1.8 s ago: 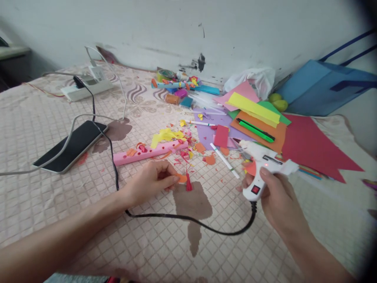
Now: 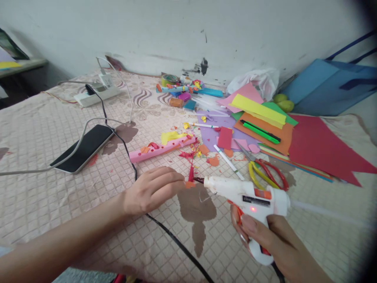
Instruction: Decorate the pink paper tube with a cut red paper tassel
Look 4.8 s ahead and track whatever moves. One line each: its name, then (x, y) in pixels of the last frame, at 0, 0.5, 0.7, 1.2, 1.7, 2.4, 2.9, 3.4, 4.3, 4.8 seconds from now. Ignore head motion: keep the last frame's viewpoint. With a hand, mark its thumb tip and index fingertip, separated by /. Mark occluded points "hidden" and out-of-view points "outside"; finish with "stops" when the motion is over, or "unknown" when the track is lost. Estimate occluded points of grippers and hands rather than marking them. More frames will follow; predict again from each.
white hot glue gun: (254, 204) (250, 206) (250, 206) (251, 206) (246, 194) (250, 185) (254, 171) (256, 171) stops
small orange paper cutout: (189, 185) (188, 185) (188, 186) (189, 185) (185, 172) (184, 169) (188, 165) (188, 164) (191, 164) (195, 169)
left hand: (177, 191)/(189, 187) (179, 185)/(183, 191) (180, 185)/(181, 193) (179, 185)/(185, 190) (184, 175)/(181, 172) (183, 166)/(180, 171) (188, 164)/(184, 171) (187, 163)/(182, 170) (190, 164)/(185, 170) (192, 168)/(191, 175)
right hand: (239, 212)/(250, 238) (235, 216)/(245, 239) (235, 217)/(245, 242) (236, 215)/(246, 240) (233, 203)/(252, 228) (240, 189)/(244, 200) (245, 184)/(248, 179) (251, 193)/(257, 185) (268, 206)/(267, 209) (196, 169)/(196, 171)

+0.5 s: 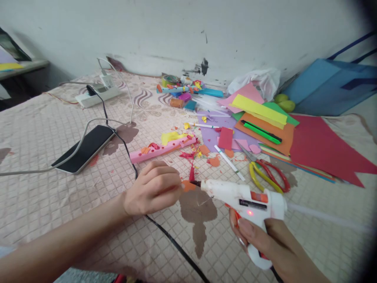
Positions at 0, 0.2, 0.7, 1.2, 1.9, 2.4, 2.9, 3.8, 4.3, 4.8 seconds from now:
white hot glue gun: (251, 207) (251, 207) (252, 207) (247, 195) (251, 185) (255, 171) (257, 171) stops
small orange paper cutout: (188, 186) (188, 186) (189, 186) (186, 172) (184, 170) (188, 166) (188, 164) (191, 165) (195, 170) (194, 173)
left hand: (180, 185)/(183, 192) (180, 186)/(181, 194) (180, 186)/(185, 191) (185, 175)/(181, 172) (183, 166)/(180, 171) (188, 164)/(184, 171) (187, 163)/(183, 171) (190, 165)/(186, 170) (192, 168)/(191, 176) (193, 172)/(192, 171)
right hand: (236, 217)/(246, 241) (236, 218)/(246, 243) (237, 216)/(247, 241) (234, 204)/(253, 229) (241, 189)/(245, 201) (246, 185)/(249, 180) (252, 193)/(258, 186) (269, 207)/(268, 210) (196, 170)/(197, 171) (197, 169)/(200, 178)

